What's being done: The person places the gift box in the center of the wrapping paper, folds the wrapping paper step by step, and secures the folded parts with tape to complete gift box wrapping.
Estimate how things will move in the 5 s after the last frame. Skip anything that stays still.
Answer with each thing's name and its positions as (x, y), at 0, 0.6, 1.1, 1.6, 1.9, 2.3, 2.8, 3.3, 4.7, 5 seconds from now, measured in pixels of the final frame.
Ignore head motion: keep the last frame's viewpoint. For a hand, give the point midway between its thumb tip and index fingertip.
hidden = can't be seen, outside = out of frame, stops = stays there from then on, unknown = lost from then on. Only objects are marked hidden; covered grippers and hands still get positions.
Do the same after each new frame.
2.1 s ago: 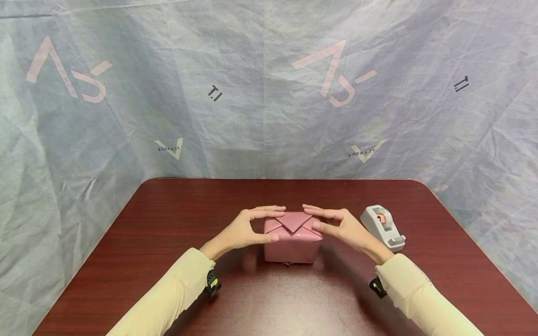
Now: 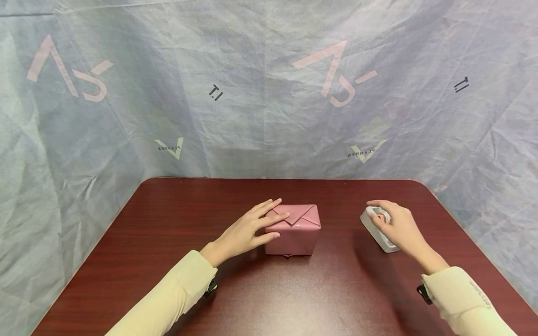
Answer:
right hand: (370, 210) (398, 236) (399, 238) (399, 240) (397, 239) (395, 241) (401, 236) (400, 238) (398, 243) (400, 244)

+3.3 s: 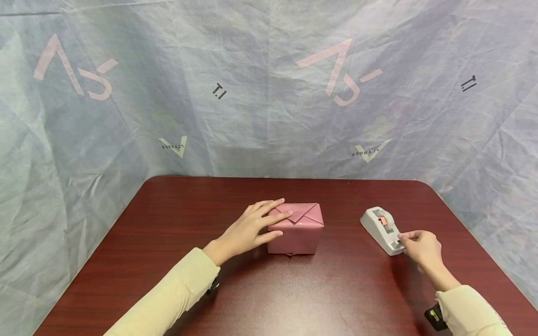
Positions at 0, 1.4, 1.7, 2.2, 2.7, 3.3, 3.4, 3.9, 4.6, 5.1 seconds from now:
piece of clear tape: hidden (400, 243) (401, 241) (404, 243) (403, 244) (413, 239) (409, 232) (364, 218) (310, 213) (301, 214)
right hand: (404, 239) (402, 243) (404, 244) (407, 249) (407, 249) (413, 239) (409, 232) (361, 216) (312, 206) (306, 208)

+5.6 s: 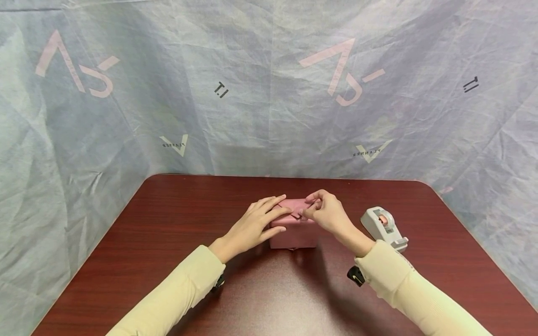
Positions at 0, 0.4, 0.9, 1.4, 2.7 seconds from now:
right hand: (305, 207) (304, 208) (308, 211) (311, 206) (311, 225)

